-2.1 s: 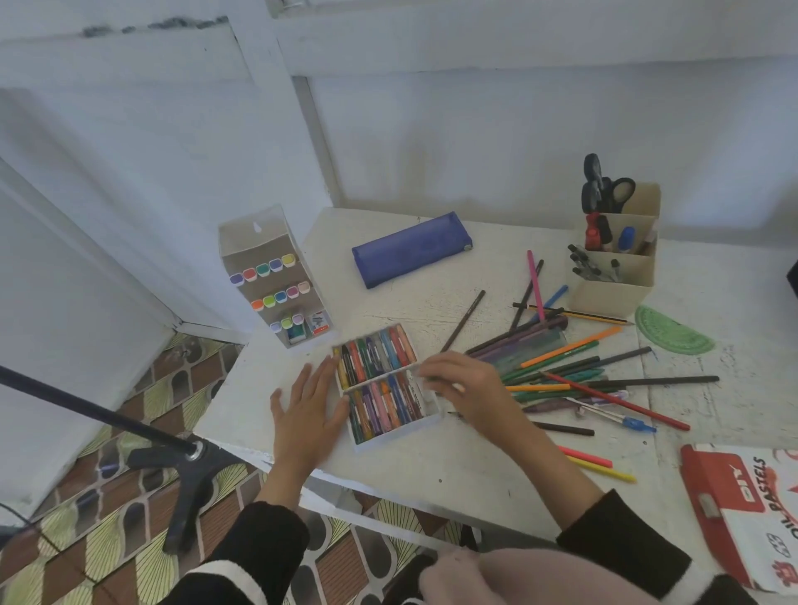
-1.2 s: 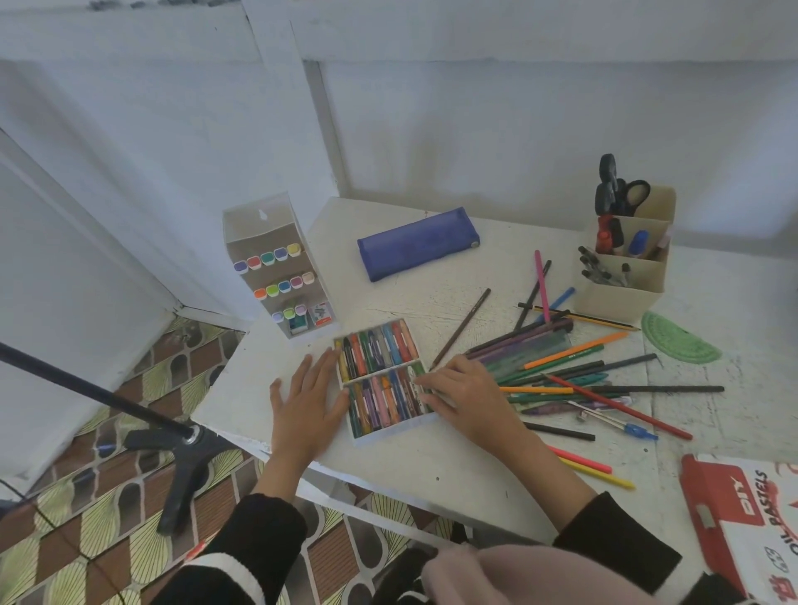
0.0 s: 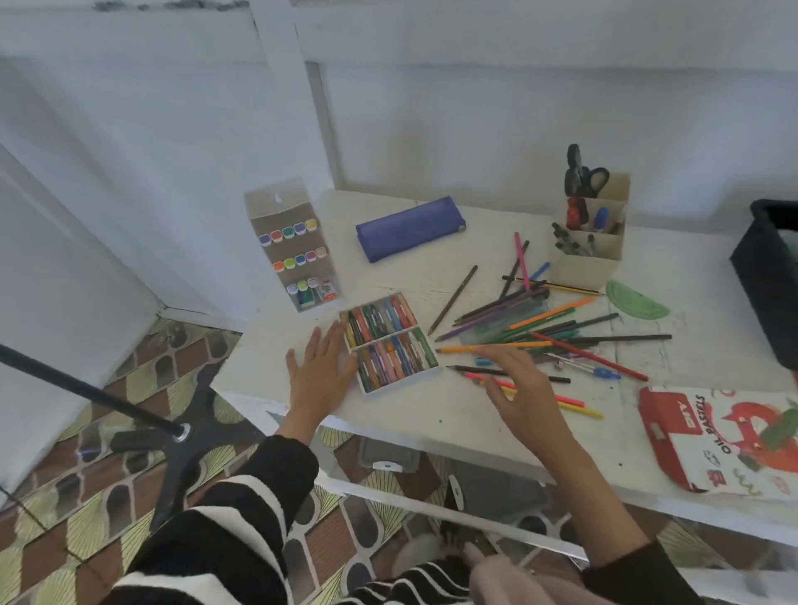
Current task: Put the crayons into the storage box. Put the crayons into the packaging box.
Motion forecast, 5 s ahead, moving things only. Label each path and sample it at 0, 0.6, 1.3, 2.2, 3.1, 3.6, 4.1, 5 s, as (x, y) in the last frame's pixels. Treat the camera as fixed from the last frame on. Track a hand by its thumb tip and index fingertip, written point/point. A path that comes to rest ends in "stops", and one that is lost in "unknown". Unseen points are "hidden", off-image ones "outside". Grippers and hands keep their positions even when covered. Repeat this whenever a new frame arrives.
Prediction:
red and white oil pastels box: (726, 442) (726, 442) (751, 441) (752, 390) (446, 371) (453, 369) (482, 351) (556, 364)
left hand: (354, 352)/(342, 322) (532, 386)/(544, 369) (711, 432)/(673, 394) (696, 348)/(710, 327) (451, 339)/(459, 337) (421, 324)/(444, 309) (465, 308)/(466, 296) (349, 362)/(428, 322)
right hand: (485, 377)/(472, 351) (679, 447)/(668, 429) (788, 494)/(791, 466) (760, 381)/(784, 322) (483, 340)/(490, 336) (478, 327)/(481, 294) (431, 385)/(478, 285) (529, 407)/(535, 326)

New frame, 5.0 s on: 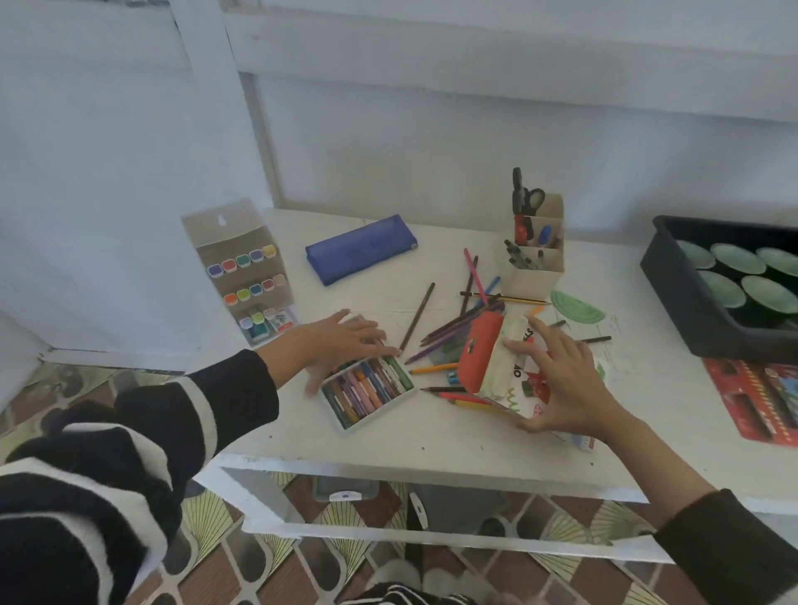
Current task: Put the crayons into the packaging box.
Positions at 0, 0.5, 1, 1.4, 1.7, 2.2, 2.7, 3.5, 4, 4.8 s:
white tray of oil pastels: (355, 372) (368, 374) (399, 374) (396, 374) (398, 374) (394, 385) (388, 384) (383, 397) (387, 400) (376, 403)
red and white oil pastels box: (530, 377) (527, 395) (520, 395) (513, 389) (511, 385) (502, 391) (498, 389) (480, 406) (481, 409) (475, 417)
left hand: (315, 397)/(396, 345) (357, 413)/(392, 325) (395, 415)/(418, 316) (400, 413)/(414, 318) (406, 416)/(413, 323) (402, 423)/(411, 331) (395, 417)/(400, 329) (411, 446)/(412, 351) (414, 442)/(420, 353) (351, 387)/(344, 358)
right hand: (509, 422)/(505, 341) (514, 446)/(497, 363) (499, 449)/(479, 362) (492, 449)/(467, 362) (490, 440)/(467, 352) (486, 449)/(457, 368) (477, 443)/(454, 363) (466, 458)/(442, 386) (464, 464)/(437, 387) (454, 469)/(431, 394)

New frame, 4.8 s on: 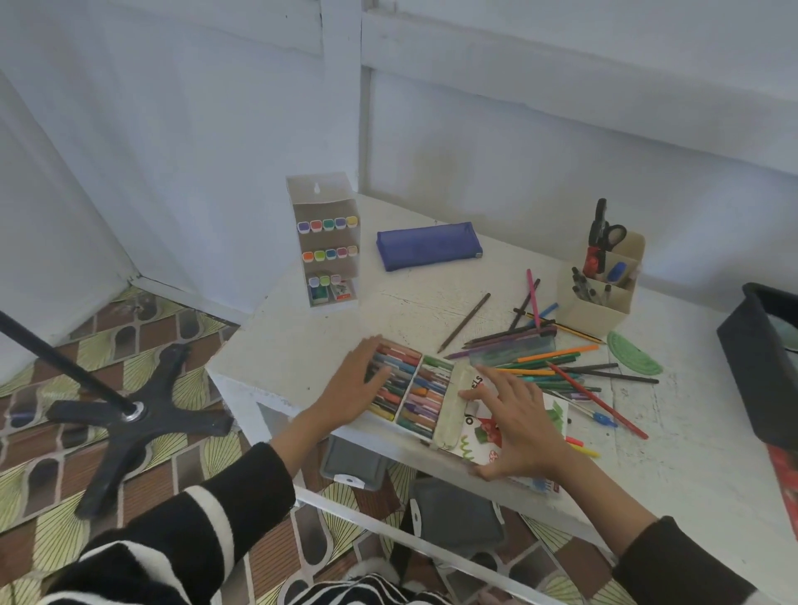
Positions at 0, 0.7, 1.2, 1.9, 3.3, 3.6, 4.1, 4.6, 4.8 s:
white tray of oil pastels: (407, 389) (405, 308) (344, 262) hidden hidden hidden hidden hidden hidden
red and white oil pastels box: (501, 427) (449, 357) (344, 296) (317, 310) (330, 315) (401, 302) (728, 415) outside outside
left hand: (390, 364)/(390, 337) (419, 310)/(405, 270) (326, 292)/(325, 238) (283, 295)/(287, 273) (294, 296)/(306, 280) (376, 259)/(331, 216) (702, 423)/(711, 410) outside outside
right hand: (468, 469)/(462, 393) (405, 391)/(430, 317) (338, 304)/(368, 245) (332, 289)/(335, 267) (358, 291)/(353, 283) (443, 253)/(453, 242) outside outside outside

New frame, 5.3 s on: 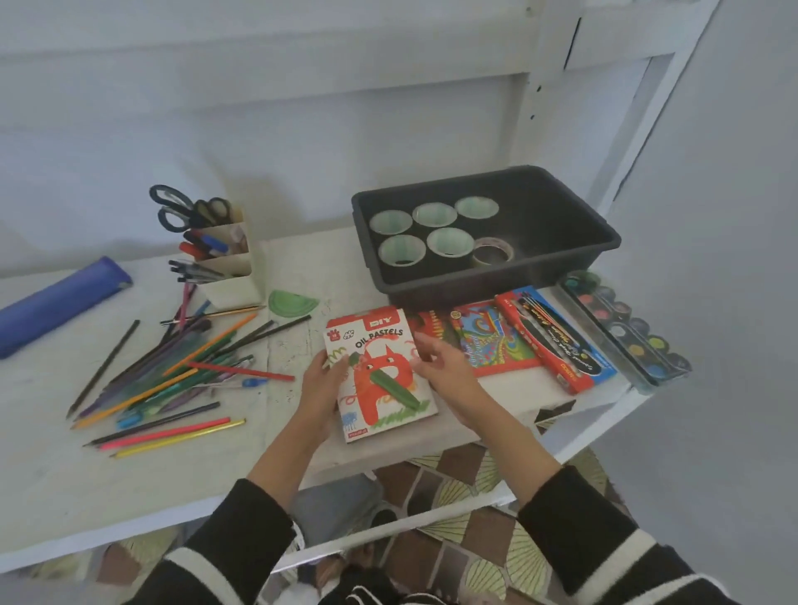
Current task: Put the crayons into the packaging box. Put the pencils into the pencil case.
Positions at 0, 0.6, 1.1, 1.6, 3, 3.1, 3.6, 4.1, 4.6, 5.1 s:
red and white oil pastels box: (379, 373) (349, 348) (345, 350) (351, 342) stops
blue mesh pencil case: (56, 306) (56, 306) (56, 306) (56, 306) (18, 352) (20, 367) (11, 415) (5, 413) (32, 399) (34, 383)
yellow and black striped pencil: (218, 313) (218, 313) (218, 313) (218, 313) (218, 313) (218, 313) (218, 313) (198, 320) (224, 310) (80, 342)
left hand: (351, 355)/(346, 347) (323, 342)/(306, 323) (299, 354)/(304, 325) (80, 352)/(100, 331) outside outside outside outside outside/(2, 410) outside/(8, 380)
right hand: (410, 360)/(412, 336) (371, 360)/(374, 328) (374, 353)/(366, 343) (192, 349)/(171, 341) (34, 332)/(25, 321) (43, 340)/(21, 341) (106, 351)/(102, 356) (222, 316)/(218, 317) (235, 310)/(237, 309) (73, 339)/(60, 340)

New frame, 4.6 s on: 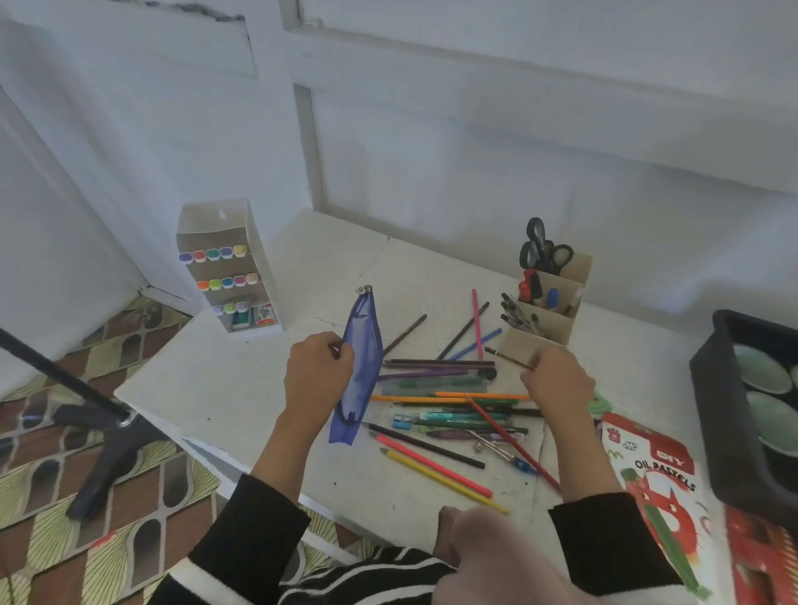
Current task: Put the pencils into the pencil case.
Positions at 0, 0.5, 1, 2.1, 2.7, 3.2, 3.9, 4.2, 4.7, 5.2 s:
blue mesh pencil case: (358, 364) (366, 352) (370, 357) (372, 355) (373, 358) (376, 367) (385, 365) (383, 362) stops
yellow and black striped pencil: (517, 362) (421, 344) (365, 365) (364, 364) (363, 367) (363, 359) (373, 362) (371, 360) (370, 360) (373, 375)
green protractor: (598, 405) (598, 405) (598, 405) (598, 405) (598, 405) (598, 405) (569, 383) (578, 375) (569, 332) (395, 342)
small black sharpener: (487, 373) (487, 373) (487, 373) (506, 372) (468, 352) (370, 368) (383, 366) (382, 364) (381, 363) (379, 357)
left hand: (341, 344)/(339, 363) (353, 327)/(354, 341) (354, 328)/(354, 342) (353, 332)/(357, 341) (356, 331)/(362, 341) (359, 335)/(364, 346) (368, 335)/(373, 348) (364, 333)/(369, 345) (365, 333)/(370, 344) (370, 333)/(379, 339)
right hand: (535, 374)/(533, 371) (424, 343)/(407, 332) (365, 322)/(358, 319) (488, 385)/(493, 372) (462, 361)/(462, 350) (449, 334)/(442, 327) (557, 397)/(584, 393) (576, 388)/(599, 377) (578, 335)/(573, 327) (397, 350)/(397, 320)

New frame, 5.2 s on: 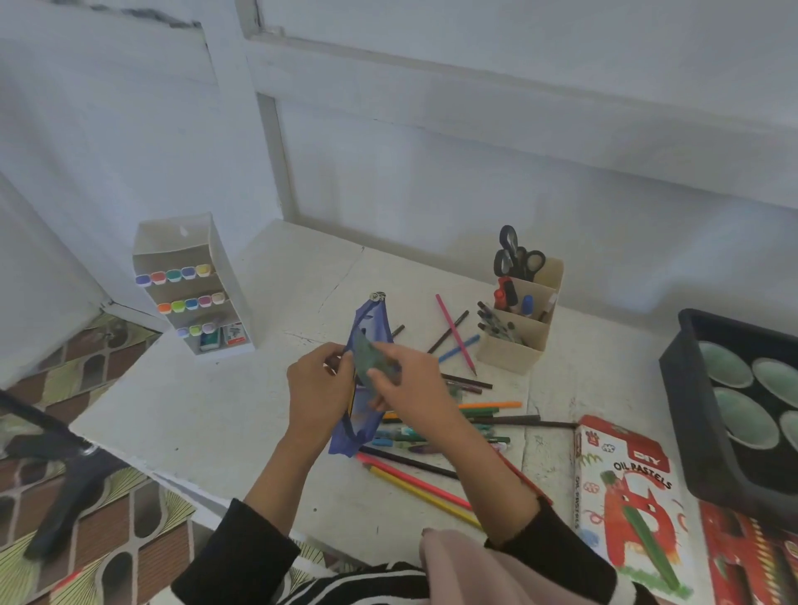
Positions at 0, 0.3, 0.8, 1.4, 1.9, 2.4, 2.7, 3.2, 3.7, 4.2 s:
blue mesh pencil case: (363, 374) (357, 369) (335, 368) (332, 376) (340, 376) (308, 384) (303, 398) (301, 399) (299, 399) (295, 406)
yellow and black striped pencil: (350, 393) (343, 366) (317, 365) (313, 358) hidden hidden hidden hidden hidden hidden
green protractor: (372, 359) (357, 384) (331, 391) (327, 404) (342, 402) (303, 410) (299, 424) (303, 427) (303, 429) (303, 436)
translucent grey ruler: (411, 397) (408, 397) (403, 398) (434, 350) (334, 363) (298, 372) (293, 387) hidden hidden hidden
small black sharpener: (355, 375) (354, 372) (329, 371) (327, 380) hidden hidden hidden hidden hidden hidden
green pen: hidden hidden hidden (415, 395) (415, 395) (397, 403) (394, 392) (303, 438) (297, 419) (295, 428)
left hand: (346, 350)/(355, 356) (331, 347)/(339, 354) (305, 345)/(313, 348) (301, 351)/(308, 354) (313, 349)/(323, 354) (272, 361)/(283, 365) (268, 379)/(279, 387) (272, 376)/(278, 379) (270, 383)/(276, 384) (261, 392)/(269, 389)
right hand: (374, 367)/(373, 335) (399, 352)/(393, 328) (433, 395)/(432, 384) (476, 319)/(469, 316) (360, 354)/(336, 363) (421, 392)/(415, 390) (416, 383)/(411, 380) (310, 377)/(306, 379) (387, 431)/(374, 433) (386, 435)/(363, 421)

